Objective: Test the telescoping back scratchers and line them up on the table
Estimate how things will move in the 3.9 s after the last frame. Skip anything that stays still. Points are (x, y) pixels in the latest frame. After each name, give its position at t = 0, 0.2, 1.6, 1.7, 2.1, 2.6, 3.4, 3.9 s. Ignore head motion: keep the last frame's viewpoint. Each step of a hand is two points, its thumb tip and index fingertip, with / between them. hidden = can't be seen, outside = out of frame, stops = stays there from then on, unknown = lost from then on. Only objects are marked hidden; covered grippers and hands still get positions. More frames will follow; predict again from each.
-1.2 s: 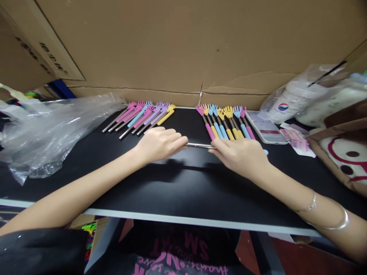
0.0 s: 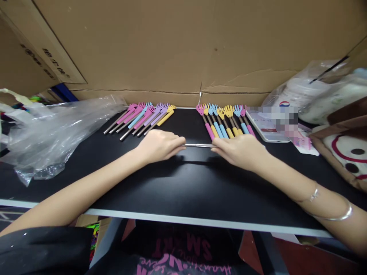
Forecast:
blue telescoping back scratcher: (205, 146) (205, 147) (206, 145) (206, 146) (208, 133) (212, 121) (204, 145) (206, 120)
left hand: (182, 144)/(174, 143) (188, 148)/(180, 147) (181, 145)/(174, 144) (182, 145)/(174, 145) (169, 134)/(164, 132) (155, 122)/(149, 122) (182, 146)/(173, 145) (157, 122)/(152, 120)
right hand: (214, 146)/(222, 147) (211, 150)/(217, 149) (217, 147)/(219, 144) (216, 148)/(219, 145) (228, 135)/(232, 133) (252, 121)/(256, 121) (211, 147)/(217, 146) (239, 125)/(243, 124)

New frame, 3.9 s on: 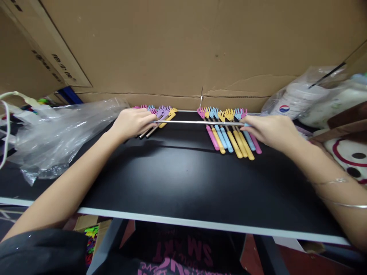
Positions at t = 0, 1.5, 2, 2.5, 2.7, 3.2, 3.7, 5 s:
blue telescoping back scratcher: (208, 123) (205, 148) (216, 134) (216, 132) (214, 131) (208, 145) (208, 128) (208, 151)
left hand: (159, 125)/(155, 123) (186, 149)/(181, 145) (173, 137)/(171, 134) (166, 133)/(162, 132) (165, 133)/(160, 131) (181, 150)/(176, 148) (164, 129)/(161, 128) (186, 151)/(181, 148)
right hand: (240, 128)/(244, 127) (212, 152)/(218, 148) (246, 133)/(248, 138) (252, 140)/(258, 138) (246, 134)/(249, 133) (225, 144)/(232, 145) (241, 132)/(249, 131) (222, 148)/(226, 148)

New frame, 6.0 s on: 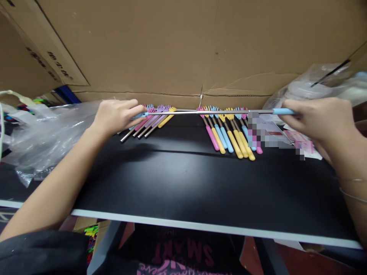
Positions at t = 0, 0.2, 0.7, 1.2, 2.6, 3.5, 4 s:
blue telescoping back scratcher: (217, 112) (215, 114) (210, 121) (207, 149) (207, 152) (211, 129) (212, 120)
left hand: (145, 116)/(139, 110) (147, 118)/(141, 112) (150, 122)/(144, 119) (185, 149)/(181, 148) (182, 153)/(179, 149) (164, 131)/(160, 127) (149, 123)/(146, 118)
right hand: (276, 112)/(291, 112) (273, 116)/(284, 115) (257, 123)/(264, 122) (220, 149)/(225, 148) (220, 149)/(225, 149) (247, 129)/(254, 130) (263, 124)/(269, 119)

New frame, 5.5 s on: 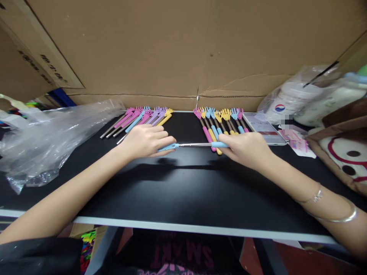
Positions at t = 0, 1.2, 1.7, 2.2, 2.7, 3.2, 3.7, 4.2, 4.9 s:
blue telescoping back scratcher: (202, 144) (206, 119) (207, 144) (205, 143) (204, 140) (206, 137) (205, 139) (205, 143) (205, 143)
left hand: (174, 148)/(170, 141) (142, 119)/(146, 115) (176, 150)/(174, 144) (180, 148)/(181, 140) (173, 141)/(171, 124) (171, 140)/(170, 131) (172, 142)/(171, 134) (175, 145)/(174, 138) (175, 144)/(174, 137)
right hand: (218, 144)/(224, 144) (257, 124)/(261, 121) (227, 142)/(234, 142) (217, 146)/(223, 142) (220, 143)/(222, 135) (225, 138)/(225, 133) (223, 142)/(223, 138) (218, 148)/(219, 144) (218, 148)/(216, 142)

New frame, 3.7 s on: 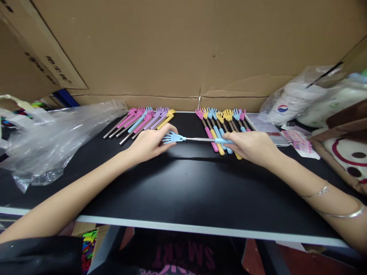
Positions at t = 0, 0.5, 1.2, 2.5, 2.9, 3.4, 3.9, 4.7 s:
blue telescoping back scratcher: (207, 140) (207, 144) (207, 144) (205, 150) stops
left hand: (174, 143)/(174, 135) (177, 145)/(177, 139) (177, 145)/(176, 138) (181, 150)/(175, 142) (180, 147)/(178, 139) (181, 148)/(178, 141) (181, 149)/(177, 145) (181, 153)/(177, 148)
right hand: (225, 143)/(225, 139) (221, 148)/(221, 144) (220, 149)/(218, 143) (216, 154)/(211, 150) (215, 154)/(212, 148) (216, 154)/(215, 147) stops

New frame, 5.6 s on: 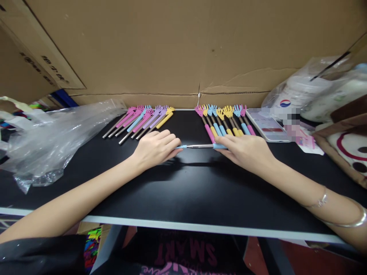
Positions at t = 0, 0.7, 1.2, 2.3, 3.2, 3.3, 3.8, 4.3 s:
blue telescoping back scratcher: (206, 146) (208, 147) (210, 150) (215, 120) (218, 145) (219, 151) (212, 146) (216, 115)
left hand: (183, 147)/(174, 145) (182, 146)/(186, 142) (184, 152)/(185, 147) (158, 126)/(157, 120) (185, 149)/(185, 144) (190, 154)/(189, 148) (185, 151)/(184, 143) (145, 118)/(146, 114)
right hand: (217, 147)/(218, 141) (214, 149)/(213, 144) (215, 150)/(214, 147) (248, 117)/(255, 123) (226, 143)/(224, 145) (222, 147)/(219, 149) (215, 146)/(220, 145) (261, 113)/(267, 110)

